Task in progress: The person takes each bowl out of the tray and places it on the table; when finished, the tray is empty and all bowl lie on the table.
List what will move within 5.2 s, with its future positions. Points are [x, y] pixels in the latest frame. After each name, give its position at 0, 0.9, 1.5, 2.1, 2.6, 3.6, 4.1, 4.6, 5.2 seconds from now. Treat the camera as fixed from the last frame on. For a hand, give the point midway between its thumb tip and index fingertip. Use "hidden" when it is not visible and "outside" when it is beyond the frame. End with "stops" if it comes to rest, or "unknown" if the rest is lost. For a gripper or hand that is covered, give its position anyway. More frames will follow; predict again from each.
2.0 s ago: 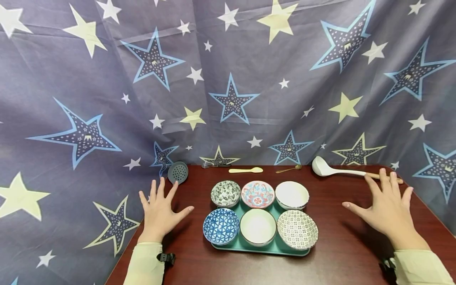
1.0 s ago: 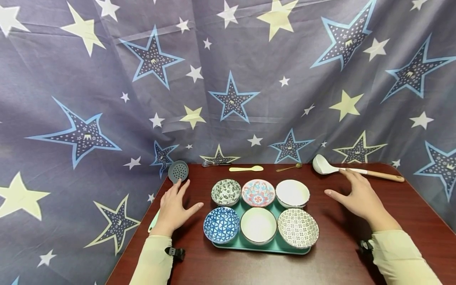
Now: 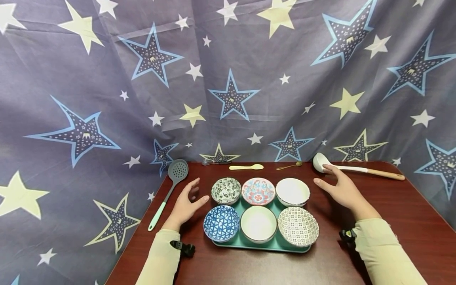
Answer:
white bowl with dark rim: [293, 192] [293, 192] [293, 192] [292, 192] [292, 192] [295, 188] [301, 183] [311, 186] [316, 189]
left hand: [200, 187] [207, 192] stops
right hand: [314, 172] [301, 178] [297, 181] [296, 182] [296, 183] [300, 179] [306, 175] [317, 178] [323, 181]

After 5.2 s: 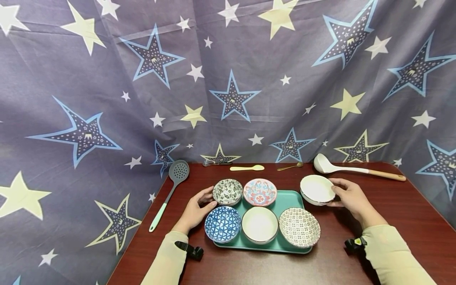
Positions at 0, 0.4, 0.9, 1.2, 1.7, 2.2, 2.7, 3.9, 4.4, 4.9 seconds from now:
right hand: [324, 182] [324, 183] [323, 184] [323, 185] [322, 185] [322, 185] [323, 184] [312, 165] [296, 163] [280, 163]

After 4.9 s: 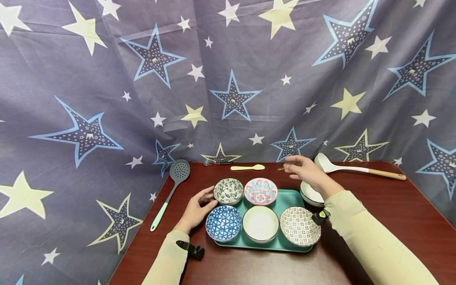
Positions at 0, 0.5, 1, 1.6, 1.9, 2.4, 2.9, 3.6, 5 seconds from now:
pink and blue floral bowl: [261, 192] [261, 192] [261, 192] [261, 192] [260, 192] [261, 191] [264, 188] [273, 180] [315, 177]
right hand: [280, 163] [272, 166] [266, 177] [265, 184] [265, 185] [266, 184] [269, 180] [279, 174] [323, 172]

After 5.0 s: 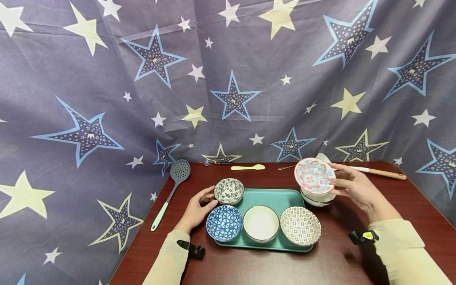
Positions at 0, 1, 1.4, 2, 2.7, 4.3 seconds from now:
pink and blue floral bowl: [315, 177] [350, 182] [360, 187] [363, 193] [359, 196] [357, 196]
right hand: [323, 172] [359, 182] [371, 187] [374, 193] [370, 196] [368, 196]

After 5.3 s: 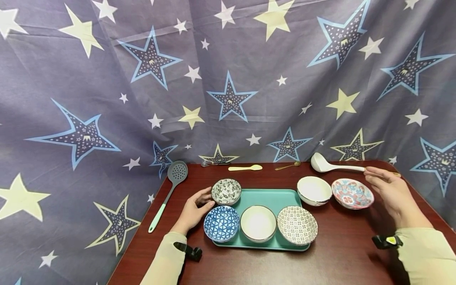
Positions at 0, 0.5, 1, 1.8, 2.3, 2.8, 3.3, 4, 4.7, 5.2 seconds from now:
left hand: [208, 194] [202, 194] [201, 202] [204, 216] [206, 221] stops
right hand: [360, 171] [336, 163] [313, 158] [283, 159] [269, 160] [257, 164] [246, 168] [239, 174] [233, 179] [233, 182]

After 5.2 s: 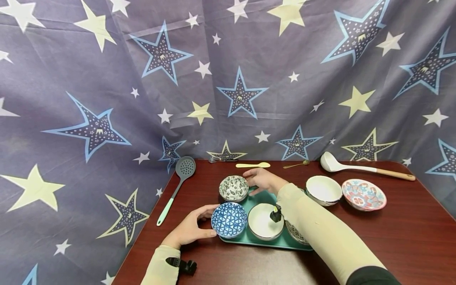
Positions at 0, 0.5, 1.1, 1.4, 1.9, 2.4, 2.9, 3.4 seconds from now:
black and white floral bowl: [234, 188] [234, 189] [235, 186] [238, 180] [250, 172] [266, 168] [286, 167] [315, 170]
right hand: [240, 179] [239, 180] [241, 178] [245, 173] [256, 168] [273, 163] [295, 162] [322, 166]

